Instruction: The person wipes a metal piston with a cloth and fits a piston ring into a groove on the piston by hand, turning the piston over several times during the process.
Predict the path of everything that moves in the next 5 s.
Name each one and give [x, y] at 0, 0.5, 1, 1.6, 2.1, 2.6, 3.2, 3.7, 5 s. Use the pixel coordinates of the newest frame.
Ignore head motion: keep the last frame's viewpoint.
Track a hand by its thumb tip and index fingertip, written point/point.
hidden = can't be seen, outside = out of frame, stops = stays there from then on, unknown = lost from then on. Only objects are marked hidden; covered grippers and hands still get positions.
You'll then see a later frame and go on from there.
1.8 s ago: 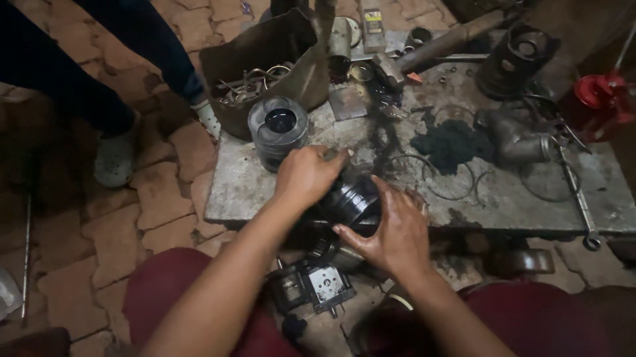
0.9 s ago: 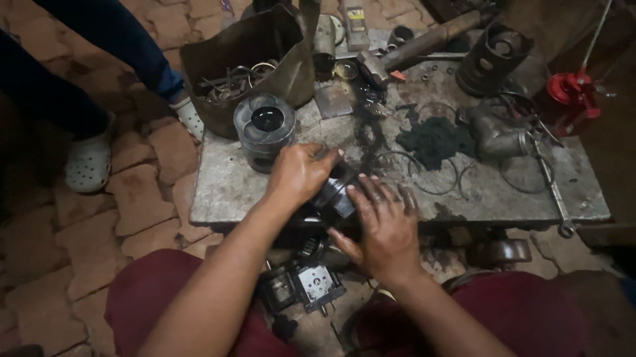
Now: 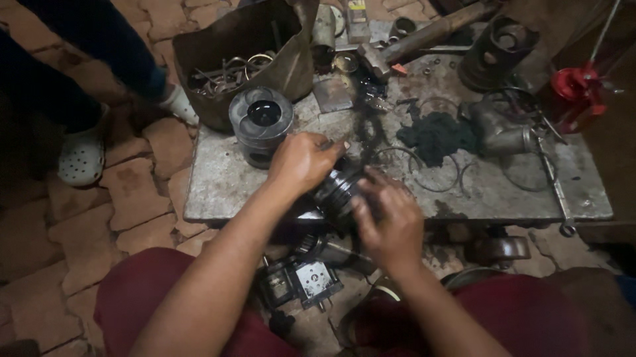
shiny oily metal piston with rings: [338, 192] [332, 190] [335, 189] [340, 189] [337, 191] [335, 190] [338, 187] [336, 186] [337, 178]
right hand: [346, 204]/[356, 185] [336, 206]/[343, 191] [341, 210]/[348, 196] [363, 184]/[370, 178] [353, 187]/[364, 180] [345, 209]/[354, 199] [354, 199]/[362, 193] [341, 203]/[353, 199] [342, 201]/[352, 194]

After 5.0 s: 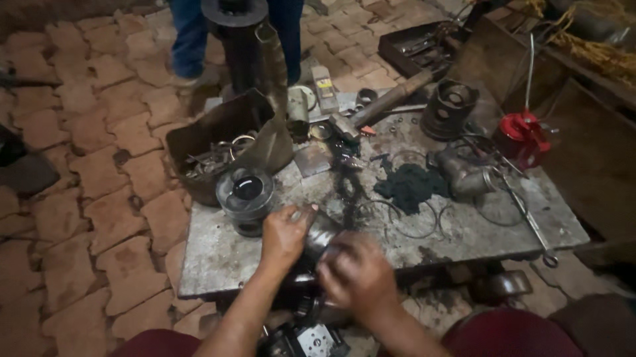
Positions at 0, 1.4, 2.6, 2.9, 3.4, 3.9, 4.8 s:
left hand: [313, 210]/[303, 217] [317, 205]/[307, 220] [319, 205]/[310, 220] [321, 206]/[311, 219] [320, 208]/[311, 223] [320, 211]/[305, 230] [319, 211]/[310, 227]
right hand: [326, 261]/[334, 254] [341, 239]/[347, 236] [330, 265]/[338, 261] [326, 264]/[334, 259] [328, 261]/[336, 256] [349, 247]/[357, 238] [385, 218]/[382, 219]

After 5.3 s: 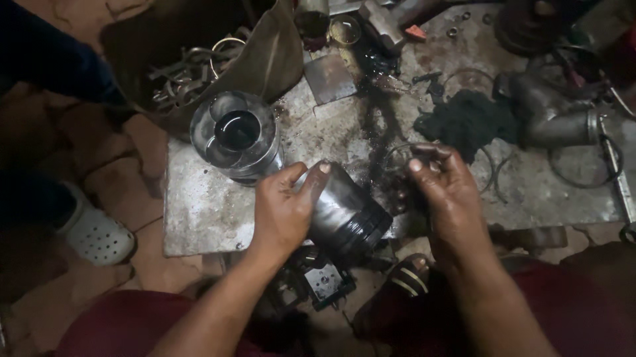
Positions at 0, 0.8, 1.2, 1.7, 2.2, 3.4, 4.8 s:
left hand: [324, 169]/[313, 196] [314, 172]/[297, 203] [316, 173]/[301, 200] [316, 173]/[303, 195] [314, 171]/[308, 190] [317, 170]/[316, 191] [319, 169]/[305, 195]
right hand: [414, 167]/[415, 157] [383, 208]/[386, 196] [371, 224]/[389, 202] [389, 227]/[399, 204] [362, 224]/[386, 199] [400, 213]/[398, 186] [362, 275]/[397, 218]

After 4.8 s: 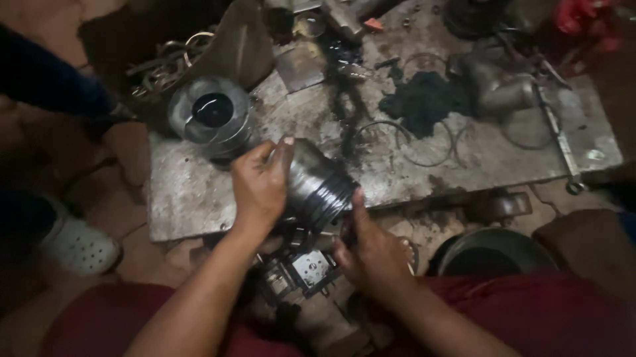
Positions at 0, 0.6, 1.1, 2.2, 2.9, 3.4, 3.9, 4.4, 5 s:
right hand: [340, 246]/[366, 188] [368, 235]/[359, 210] [380, 244]/[379, 203] [356, 217]/[365, 164] [333, 250]/[339, 194] [332, 258]/[323, 204] [330, 257]/[331, 187] [362, 205]/[359, 184] [427, 145]/[410, 139]

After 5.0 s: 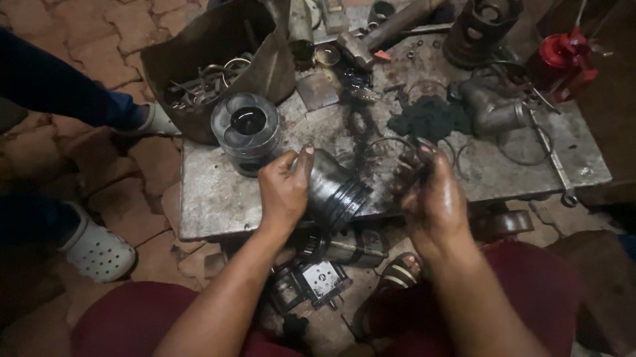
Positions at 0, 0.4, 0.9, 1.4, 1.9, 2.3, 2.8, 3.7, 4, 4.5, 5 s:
right hand: [428, 149]/[413, 145] [369, 166]/[381, 141] [371, 185]/[362, 165] [336, 214]/[343, 182] [325, 228]/[345, 174] [325, 229]/[344, 175] [325, 229]/[340, 183] [356, 200]/[357, 189] [335, 212]/[340, 195] [343, 200]/[349, 185] [340, 212]/[345, 187]

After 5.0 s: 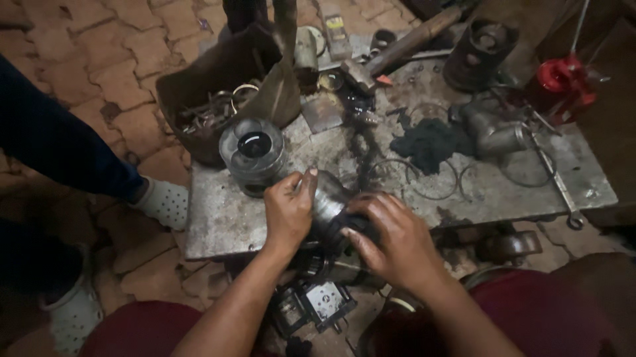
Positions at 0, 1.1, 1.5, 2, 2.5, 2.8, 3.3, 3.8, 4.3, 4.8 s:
right hand: [346, 233]/[351, 208] [354, 210]/[358, 202] [356, 210]/[360, 208] [345, 238]/[341, 218] [346, 239]/[342, 214] [346, 228]/[347, 203] [346, 231]/[348, 204] [355, 220]/[354, 208] [348, 220]/[350, 206] [362, 211]/[360, 203]

